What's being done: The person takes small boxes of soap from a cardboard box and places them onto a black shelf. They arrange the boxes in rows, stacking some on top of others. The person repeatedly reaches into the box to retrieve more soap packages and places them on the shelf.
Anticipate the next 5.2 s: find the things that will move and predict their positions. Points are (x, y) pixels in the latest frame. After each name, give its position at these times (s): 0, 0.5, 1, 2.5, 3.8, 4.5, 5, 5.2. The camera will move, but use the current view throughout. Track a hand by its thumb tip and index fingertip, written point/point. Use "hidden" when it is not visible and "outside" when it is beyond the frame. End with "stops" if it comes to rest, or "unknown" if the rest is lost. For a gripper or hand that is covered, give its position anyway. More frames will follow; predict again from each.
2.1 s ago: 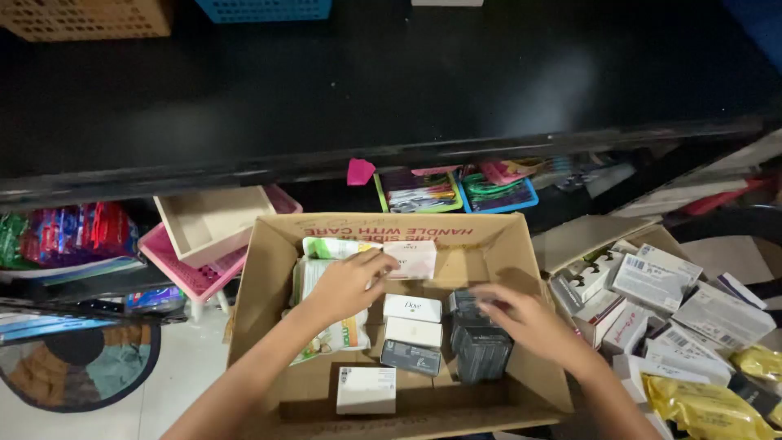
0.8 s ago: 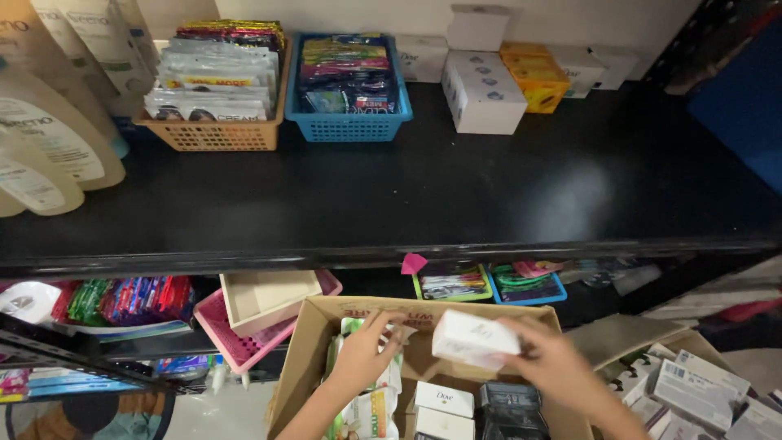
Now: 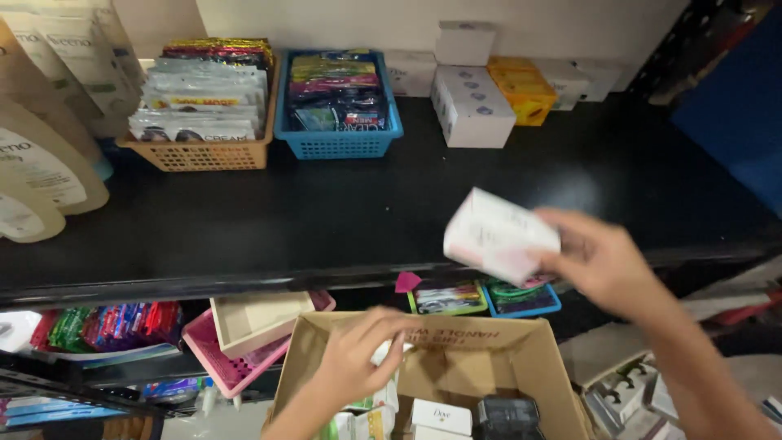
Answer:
white and pink Dove soap box: (501, 238) (453, 71) (419, 80) (431, 85) (417, 100) (418, 91) (411, 92) (408, 90)
left hand: (400, 335)/(408, 321) (384, 176)/(380, 149) (380, 176)/(378, 153) (375, 179)/(376, 158) stops
right hand: (541, 262)/(534, 225) (465, 71)/(477, 47) (433, 78)/(437, 53) (454, 83)/(448, 56) (423, 112)/(427, 79) (431, 105)/(422, 75) (431, 85)/(424, 63) (414, 76)/(411, 65)

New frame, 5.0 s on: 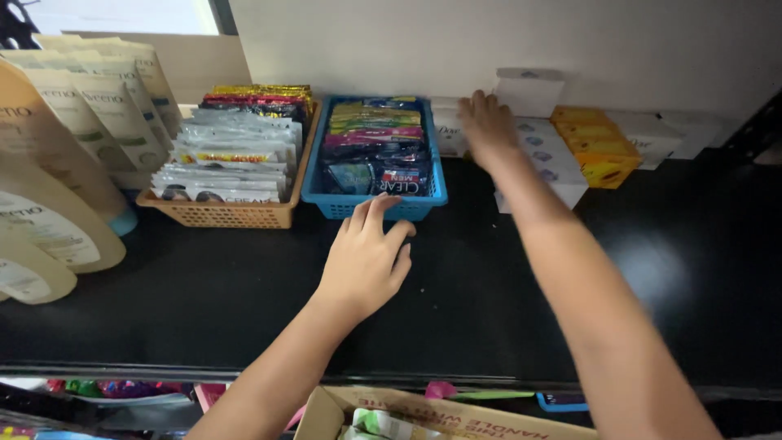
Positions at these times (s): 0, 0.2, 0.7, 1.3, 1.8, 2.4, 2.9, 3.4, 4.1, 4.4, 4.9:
left hand: (406, 250)/(408, 233) (405, 249)/(406, 232) (404, 250)/(404, 232) (404, 246)/(405, 232) (450, 305)/(453, 292) outside outside outside outside outside outside
right hand: (476, 126)/(470, 102) (458, 116)/(456, 104) (461, 129)/(450, 106) (492, 121)/(467, 104) outside outside outside outside outside outside outside

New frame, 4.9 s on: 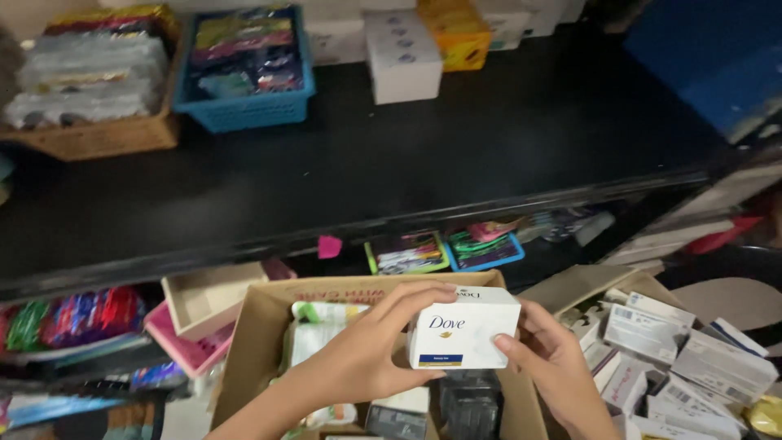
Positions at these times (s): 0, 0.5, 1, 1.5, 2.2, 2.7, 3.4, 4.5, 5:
white and blue Dove soap box: (464, 330) (560, 197) (577, 44) (560, 33) (550, 26) (553, 17) stops
white and teal Dove soap box: (403, 398) (403, 398) (403, 398) (403, 398) (403, 398) (403, 398) (403, 398) (395, 384) (386, 359)
grey and red Dove Men soap box: (462, 350) (462, 350) (462, 350) (462, 350) (462, 350) (462, 350) (451, 358) (428, 330) (428, 330)
left hand: (441, 381)/(454, 297) (466, 267)/(470, 184) (403, 192)/(404, 167) (408, 190)/(409, 163) (411, 193)/(412, 164) (416, 195)/(419, 178) (314, 308)/(308, 274) (374, 408)/(385, 375) (375, 338)/(377, 344)
right hand: (499, 339)/(497, 308) (596, 219)/(595, 195) (596, 54)/(604, 32) (571, 42)/(590, 22) (549, 32)/(564, 19) (589, 73)/(586, 60) (479, 370)/(454, 339) (422, 405)/(411, 369) (422, 342)/(416, 332)

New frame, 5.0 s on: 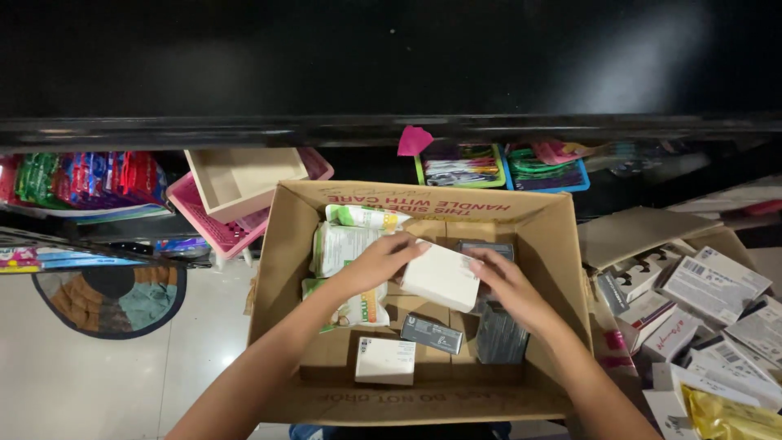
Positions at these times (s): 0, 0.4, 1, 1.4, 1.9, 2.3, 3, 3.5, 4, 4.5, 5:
white and teal Dove soap box: (440, 276) (441, 268) (446, 266) (443, 269) (511, 252) outside outside outside outside stops
grey and red Dove Men soap box: (487, 252) (487, 252) (487, 252) (487, 252) (487, 252) (487, 252) (487, 252) (487, 252) (487, 252) (492, 262) (475, 265)
left hand: (425, 253)/(422, 260) (409, 242)/(415, 277) (416, 238)/(426, 254) (416, 240)/(422, 258) (463, 259)/(468, 227) (464, 58)/(464, 20) (446, 86)/(445, 43) (450, 84)/(448, 44) (453, 84)/(451, 59) (433, 269)/(437, 260) (417, 301)/(409, 293)
right hand: (473, 266)/(464, 254) (464, 283)/(460, 259) (475, 268)/(463, 273) (469, 277)/(464, 266) (538, 267)/(543, 225) outside outside outside outside (496, 260)/(493, 243) (487, 278)/(486, 249)

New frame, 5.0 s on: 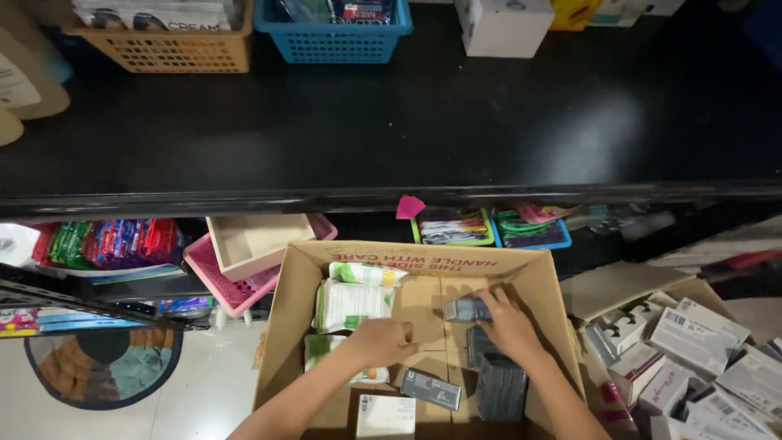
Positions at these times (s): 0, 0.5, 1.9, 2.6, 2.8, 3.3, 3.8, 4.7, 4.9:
grey and red Dove Men soap box: (469, 309) (431, 290) (449, 295) outside outside (728, 13) (729, 3) hidden hidden
left hand: (416, 347)/(407, 339) (415, 302)/(413, 273) (424, 295)/(418, 266) (509, 173)/(504, 146) (505, 176)/(497, 145) (419, 197)/(424, 190) (422, 200)/(425, 190) (467, 311)/(463, 301) outside
right hand: (482, 324)/(479, 295) (466, 313)/(471, 280) (473, 307)/(470, 290) outside (780, 44)/outside (724, 23)/(725, 16) (710, 24)/(721, 14) (630, 263)/(620, 259) (517, 368)/(511, 339)

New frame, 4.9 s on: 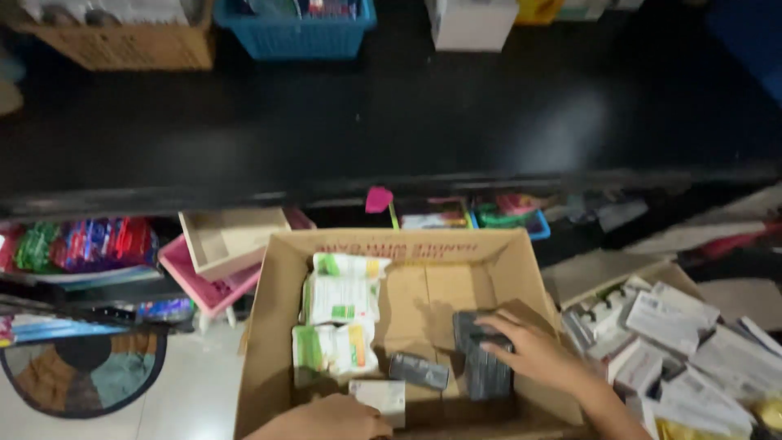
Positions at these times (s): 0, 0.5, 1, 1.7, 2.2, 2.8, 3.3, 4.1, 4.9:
grey and green Dove Men soap box: (489, 370) (467, 366) (379, 312) (386, 304) (402, 299) (681, 158) outside outside outside
left hand: outside/(377, 434) outside (378, 305)/(373, 287) (383, 318)/(371, 272) (393, 325)/(378, 275) (400, 163)/(408, 135) (358, 142)/(361, 118) (268, 210)/(275, 196) (278, 202)/(282, 192)
right hand: (484, 349)/(479, 322) (488, 388)/(466, 353) (427, 343)/(409, 330) (439, 319)/(430, 306) (438, 318)/(434, 301) (647, 212)/(666, 182) outside outside outside

